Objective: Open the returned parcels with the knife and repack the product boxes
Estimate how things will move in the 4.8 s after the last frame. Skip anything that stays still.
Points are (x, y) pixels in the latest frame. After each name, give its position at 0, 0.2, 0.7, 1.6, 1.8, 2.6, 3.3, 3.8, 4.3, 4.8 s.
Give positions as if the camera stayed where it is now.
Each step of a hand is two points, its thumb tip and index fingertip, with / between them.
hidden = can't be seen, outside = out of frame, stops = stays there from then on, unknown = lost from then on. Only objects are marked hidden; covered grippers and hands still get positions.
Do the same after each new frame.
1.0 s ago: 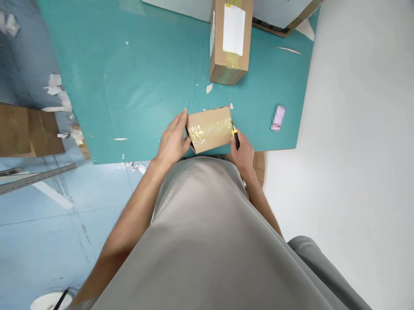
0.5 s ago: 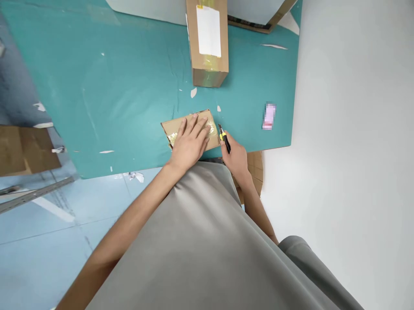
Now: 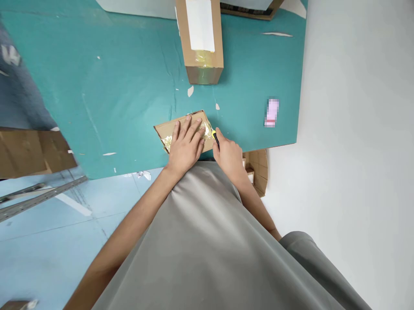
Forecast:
small taped cardboard parcel: (185, 133) (183, 132) (186, 134) (186, 137) (175, 143) (193, 138) (193, 137) (193, 136) (195, 137) (179, 142)
yellow and black utility knife: (215, 137) (212, 133) (218, 145) (221, 150) (229, 135) (203, 139) (179, 143) (178, 143) (232, 134) (226, 137)
left hand: (203, 141)/(208, 126) (204, 141)/(207, 125) (205, 142)/(209, 126) (208, 145)/(210, 127) (188, 149)/(189, 132) (174, 147)/(168, 134) (174, 145)/(172, 135) (173, 145)/(170, 135) (172, 143)/(169, 135) (145, 144)/(141, 138)
right hand: (217, 142)/(216, 128) (214, 140)/(216, 125) (220, 153)/(221, 141) (221, 153)/(223, 147) (224, 138)/(224, 139) unknown

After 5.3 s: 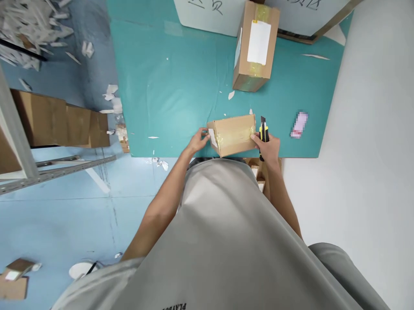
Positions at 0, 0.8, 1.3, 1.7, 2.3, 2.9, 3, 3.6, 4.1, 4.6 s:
yellow and black utility knife: (263, 135) (204, 153) (197, 153) (207, 165) (215, 156) (272, 146) (273, 147) (263, 145) (255, 159) (270, 146)
left hand: (210, 135)/(207, 131) (218, 131)/(217, 124) (216, 130)/(218, 124) (215, 130)/(217, 125) (215, 130)/(215, 126) (226, 122)/(227, 116) (239, 130)/(241, 123) (249, 143)/(253, 135) (249, 142)/(255, 136) (237, 141)/(241, 130)
right hand: (250, 135)/(253, 137) (223, 154)/(226, 144) (218, 152)/(223, 143) (223, 167)/(225, 156) (220, 158)/(221, 151) (262, 148)/(261, 142) (261, 149)/(260, 142) (253, 148)/(255, 139) (250, 162)/(252, 156) (262, 147)/(268, 141)

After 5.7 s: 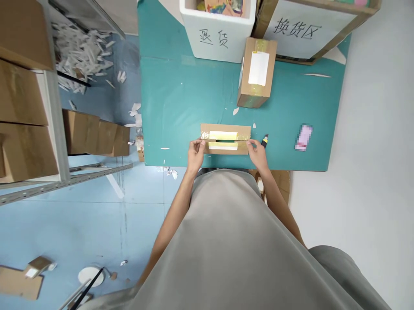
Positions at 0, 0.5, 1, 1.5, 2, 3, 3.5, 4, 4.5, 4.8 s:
green and pink product box: hidden (226, 146) (226, 146) (226, 146) (226, 146) (229, 143) (231, 141) (230, 97) (239, 61) (240, 40)
left hand: (202, 140)/(202, 143) (210, 160)/(199, 135) (213, 161)/(214, 138) (216, 149)/(224, 145) (210, 146)/(215, 137) (215, 148)/(222, 136) (218, 141)/(225, 136) (216, 119)/(219, 90) (230, 100)/(211, 64) (221, 42)/outside
right hand: (247, 141)/(246, 141) (242, 143)/(241, 128) (246, 119)/(247, 115) (239, 143)/(234, 139) (245, 143)/(240, 143) (238, 140)/(235, 140) (239, 146)/(238, 140) (246, 103)/(262, 80) (266, 19)/outside (253, 80)/(283, 32)

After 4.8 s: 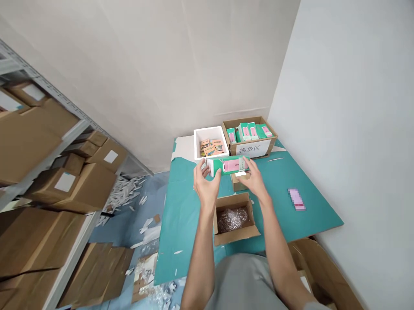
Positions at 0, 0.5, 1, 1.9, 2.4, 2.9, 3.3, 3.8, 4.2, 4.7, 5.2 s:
green and pink product box: (226, 166) (231, 160) (233, 154) (245, 156) (245, 156) (244, 157) (240, 156) (248, 157) (250, 161) (256, 162) (251, 172)
left hand: (219, 169)/(205, 159) (237, 164)/(220, 156) (234, 174)/(225, 168) (249, 181)/(227, 169) (248, 181)/(232, 174) (244, 180)/(232, 178) (246, 181)/(232, 181) (250, 180)/(237, 177) (255, 184)/(230, 176) (251, 184)/(235, 180) (254, 195)/(231, 188)
right hand: (237, 175)/(241, 157) (237, 175)/(239, 168) (242, 165)/(237, 167) (247, 174)/(250, 163) (252, 172)/(254, 158) (248, 171)/(250, 159) (241, 172)/(246, 163) (253, 167)/(255, 163) (250, 167)/(259, 161) (257, 166)/(259, 155) (261, 165)/(259, 152)

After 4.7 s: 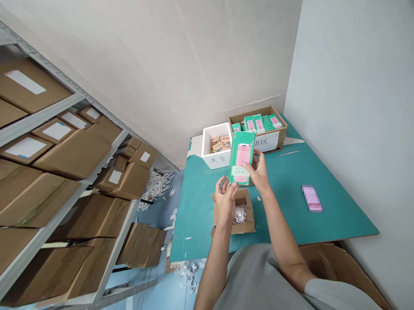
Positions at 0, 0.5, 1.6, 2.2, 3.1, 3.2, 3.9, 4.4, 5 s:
green and pink product box: (242, 158) (237, 168) (235, 160) (238, 114) (242, 125) stops
left hand: (235, 181)/(224, 177) (241, 192)/(220, 184) (236, 170)/(231, 172) (238, 129)/(236, 125) (236, 216)/(235, 209) (238, 218)/(237, 210) (244, 220)/(237, 204) (248, 214)/(245, 207) (237, 214)/(240, 210)
right hand: (241, 162)/(249, 151) (245, 161)/(248, 147) (240, 168)/(240, 160) (237, 124)/(239, 119) (243, 211)/(255, 195) (243, 211)/(255, 194) (257, 208)/(253, 200) stops

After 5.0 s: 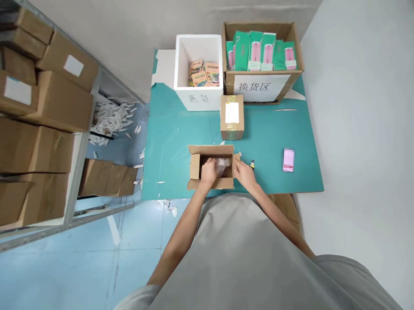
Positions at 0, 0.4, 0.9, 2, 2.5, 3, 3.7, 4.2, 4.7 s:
small taped cardboard parcel: (212, 167) (214, 167) (196, 170) (204, 168) (195, 170) (197, 174) (193, 162) (192, 166) (194, 165)
clear bubble wrap: (221, 166) (174, 184) (142, 185) hidden hidden hidden hidden hidden hidden
left hand: (214, 168)/(217, 165) (168, 192)/(164, 189) (128, 194)/(124, 191) (205, 166)/(196, 153) (176, 168)/(181, 169) (189, 183)/(188, 180) (182, 175)/(184, 175) (184, 174)/(184, 183) (186, 173)/(190, 178)
right hand: (236, 166)/(232, 159) (233, 166)/(233, 159) (166, 186)/(165, 178) (234, 163)/(238, 162) (231, 164)/(231, 171) (225, 177)/(225, 175) (219, 171)/(222, 173) (218, 171)/(221, 179) (219, 177)/(214, 180)

